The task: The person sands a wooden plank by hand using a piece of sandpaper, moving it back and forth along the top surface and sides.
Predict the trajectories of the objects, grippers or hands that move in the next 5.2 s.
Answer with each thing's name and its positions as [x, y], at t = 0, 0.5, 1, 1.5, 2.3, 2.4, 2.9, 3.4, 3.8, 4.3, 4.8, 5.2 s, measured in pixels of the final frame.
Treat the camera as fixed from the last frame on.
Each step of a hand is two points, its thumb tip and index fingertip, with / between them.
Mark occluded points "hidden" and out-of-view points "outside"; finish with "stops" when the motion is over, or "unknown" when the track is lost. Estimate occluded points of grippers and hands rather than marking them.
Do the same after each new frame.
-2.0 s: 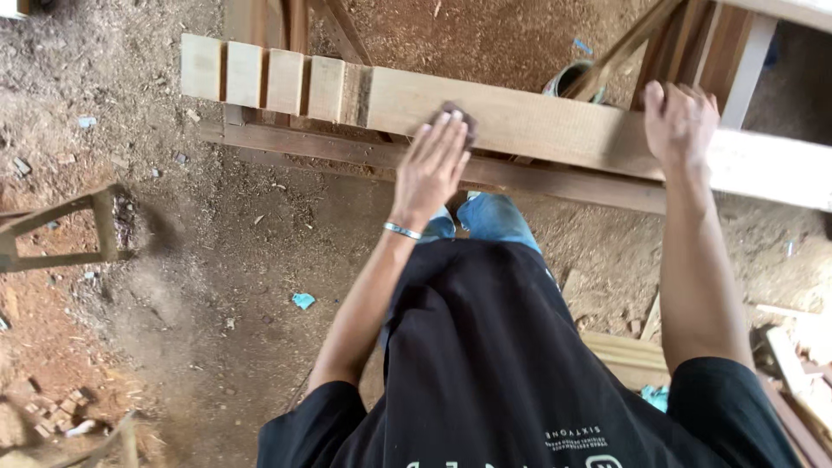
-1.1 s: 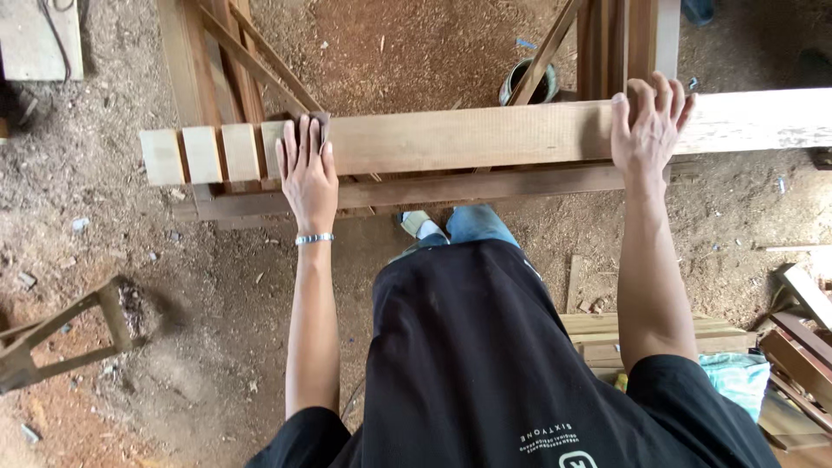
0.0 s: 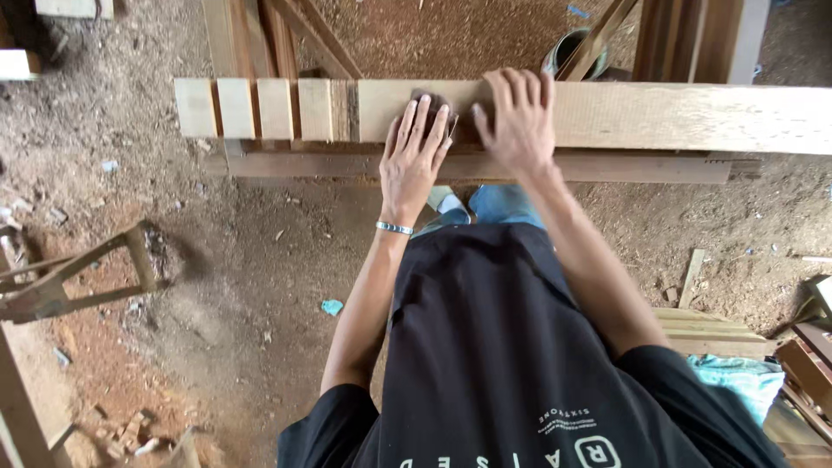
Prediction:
dark brown sandpaper piece: [432, 110] [429, 141] [424, 133] [441, 136] [426, 99] [478, 84] [432, 100] [496, 114] [644, 115] [652, 103] [656, 96] [602, 72]
long pale notched wooden plank: [624, 117] [606, 114] [593, 118] [600, 120] [644, 109] [646, 107] [630, 113] [611, 104] [623, 103] [637, 99] [643, 102] [634, 98]
left hand: [444, 140]/[438, 106] [434, 157]/[430, 131] [433, 153]/[427, 127] [449, 158]/[443, 132] [457, 113]/[443, 87] [507, 109]/[494, 78] [468, 107]/[446, 85] [528, 119]/[509, 94] [658, 133]/[660, 104] [662, 126]/[660, 93] [669, 122]/[672, 90] [628, 96]/[623, 66]
right hand: [478, 108]/[493, 74] [487, 102]/[487, 72] [482, 102]/[482, 73] [491, 99]/[488, 74] [658, 68]/[645, 75] [663, 68]/[646, 75] [668, 82]/[662, 70] [689, 60]/[682, 83] [689, 61]/[683, 80] [715, 53]/[706, 77] [707, 57]/[696, 73] [711, 56]/[699, 74]

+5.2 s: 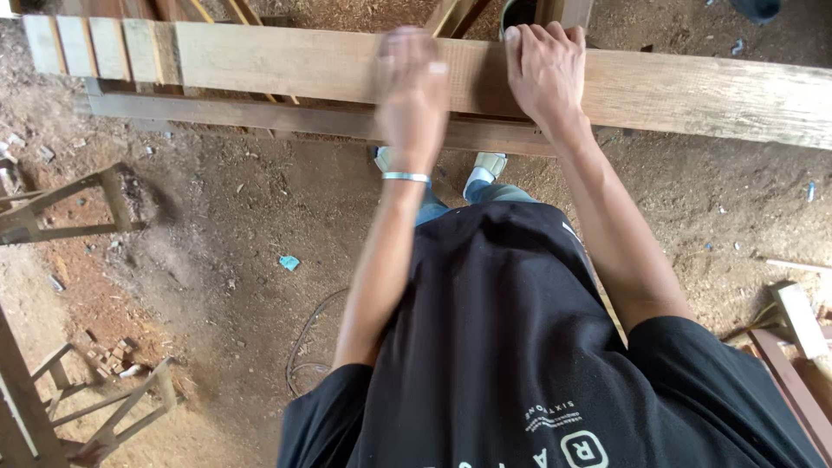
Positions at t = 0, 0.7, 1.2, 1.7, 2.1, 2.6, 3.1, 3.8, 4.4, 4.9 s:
dark brown sandpaper piece: [408, 48] [473, 91] [449, 90] [392, 77] [304, 82] [304, 89] [238, 75] [190, 65] [204, 71] [245, 102]
long pale notched wooden plank: [468, 77] [463, 77] [454, 76] [448, 86] [446, 85] [431, 98] [411, 71] [386, 74] [425, 85] [444, 81]
left hand: [444, 75]/[430, 42] [485, 111]/[481, 84] [463, 115]/[458, 82] [410, 97]/[397, 64] [330, 98]/[316, 67] [327, 100]/[314, 75] [274, 88]/[250, 61] [227, 75]/[200, 52] [241, 75]/[215, 52] [277, 114]/[263, 90]
right hand: [520, 32]/[523, 52] [523, 18]/[516, 31] [511, 22]/[509, 40] [491, 31]/[495, 47] [501, 29]/[498, 43] [514, 50]/[507, 35] [353, 43]/[362, 27] [342, 31]/outside [364, 39]/[371, 37] [374, 47]/[381, 49]

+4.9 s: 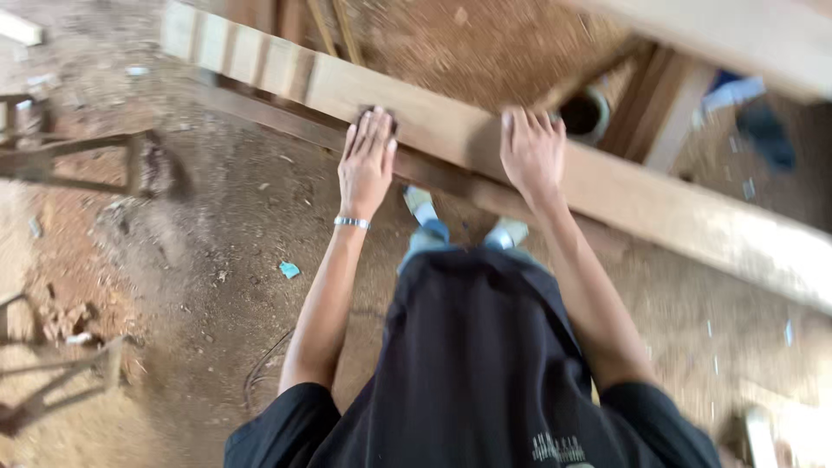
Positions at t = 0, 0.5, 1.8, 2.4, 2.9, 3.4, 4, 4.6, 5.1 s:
dark brown sandpaper piece: [376, 122] [444, 152] [346, 93] [323, 77] [337, 95] [447, 137] [436, 124] [538, 141] [570, 154]
long pale notched wooden plank: [566, 172] [574, 178] [528, 168] [533, 163] [535, 162] [526, 161] [542, 165] [547, 164] [550, 169]
left hand: [399, 143]/[395, 118] [456, 171]/[456, 146] [372, 106]/[362, 81] [356, 90]/[341, 64] [356, 111]/[351, 83] [454, 167]/[462, 141] [405, 119]/[419, 99] [408, 97]/[412, 74] [405, 95]/[408, 76]
right hand: [511, 120]/[513, 123] [513, 131]/[513, 125] [503, 121]/[501, 116] [504, 115]/[504, 118] [501, 114]/[503, 118] [496, 109]/[497, 107] [403, 158]/[430, 118] [453, 158]/[524, 130] [486, 161]/[558, 142]

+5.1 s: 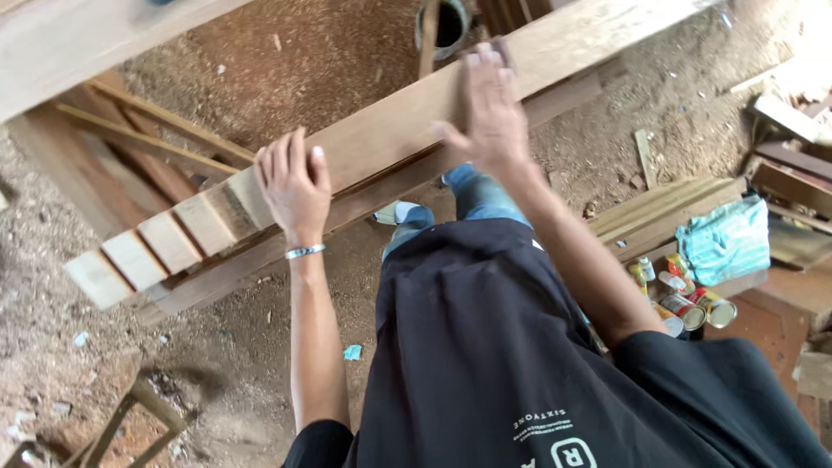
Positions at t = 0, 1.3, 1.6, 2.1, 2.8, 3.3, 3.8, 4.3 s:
dark brown sandpaper piece: [489, 57] [482, 65] [548, 39] [591, 18] [517, 56] [512, 77] [524, 53] [493, 78]
long pale notched wooden plank: [484, 85] [503, 74] [494, 86] [525, 71] [531, 62] [516, 74] [516, 72] [520, 78]
left hand: [315, 147]/[302, 130] [322, 141]/[313, 125] [347, 132]/[337, 116] [494, 126]/[460, 62] [504, 131]/[461, 55] [486, 122]/[451, 57] [485, 131]/[458, 54] [486, 142]/[456, 63]
right hand: [429, 132]/[469, 57] [444, 127]/[472, 61] [492, 96]/[529, 38] [539, 67]/[574, 12] [493, 127]/[508, 59] [492, 142]/[504, 75] [493, 120]/[515, 58] [477, 139]/[489, 78]

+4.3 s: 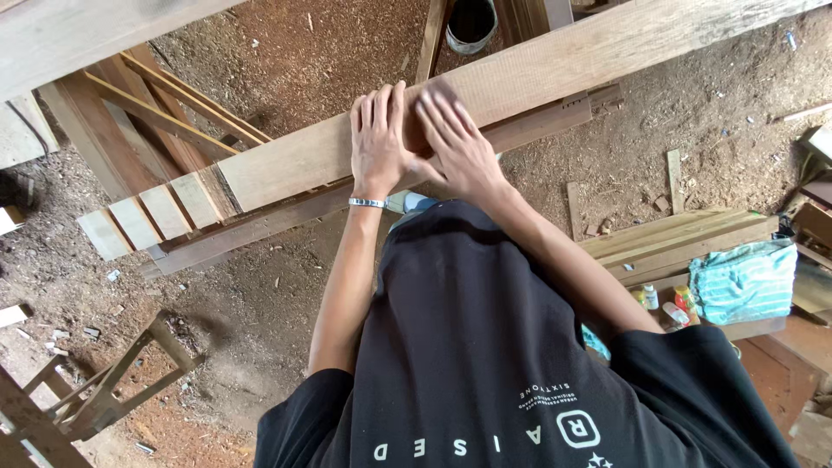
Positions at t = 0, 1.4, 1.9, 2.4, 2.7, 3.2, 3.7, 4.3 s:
dark brown sandpaper piece: [435, 97] [442, 114] [435, 109] [414, 106] [417, 96] [470, 58] [585, 45] [665, 8]
long pale notched wooden plank: [468, 99] [468, 97] [450, 118] [424, 121] [429, 115] [444, 106] [474, 104] [543, 80]
left hand: [434, 160]/[397, 81] [415, 150]/[376, 82] [417, 148]/[381, 90] [410, 137]/[365, 95] [401, 131]/[370, 90] [407, 140]/[377, 86] [447, 155]/[404, 87] [482, 147]/[433, 73]
right hand: [416, 157]/[433, 97] [421, 166]/[430, 110] [411, 151]/[426, 96] [403, 149]/[412, 102] [400, 134]/[415, 89] [435, 102]/[466, 52] [520, 87]/[563, 32] [598, 73]/[633, 10]

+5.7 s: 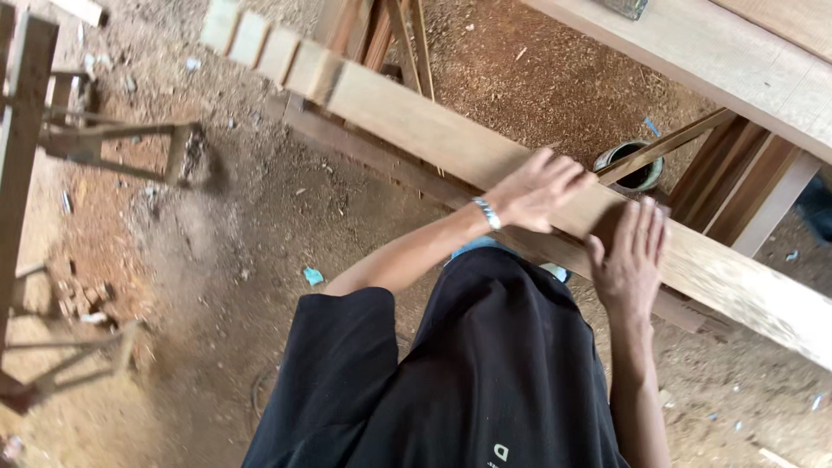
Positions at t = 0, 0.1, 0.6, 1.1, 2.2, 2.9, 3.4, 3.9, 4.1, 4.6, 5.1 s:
dark brown sandpaper piece: [647, 213] [626, 206] [689, 244] [633, 214] [721, 256] [677, 241] [632, 230] [638, 245] [616, 208] [579, 209] [677, 259]
long pale notched wooden plank: [559, 192] [551, 189] [561, 187] [548, 185] [574, 197] [627, 220] [622, 240] [591, 227] [594, 211] [576, 208] [588, 207]
left hand: [549, 226]/[592, 174] [536, 221]/[576, 169] [521, 205]/[566, 148] [520, 207]/[563, 150] [536, 215]/[574, 155] [671, 282]/[685, 245] [656, 261]/[644, 219] [663, 274]/[649, 235] [666, 237]/[623, 197] [632, 233]/[596, 194] [694, 300]/[682, 256]
right hand: [591, 234]/[638, 201] [574, 231]/[620, 195] [670, 274]/[688, 231] [583, 232]/[642, 213] [651, 252]/[718, 248] outside outside outside outside outside outside

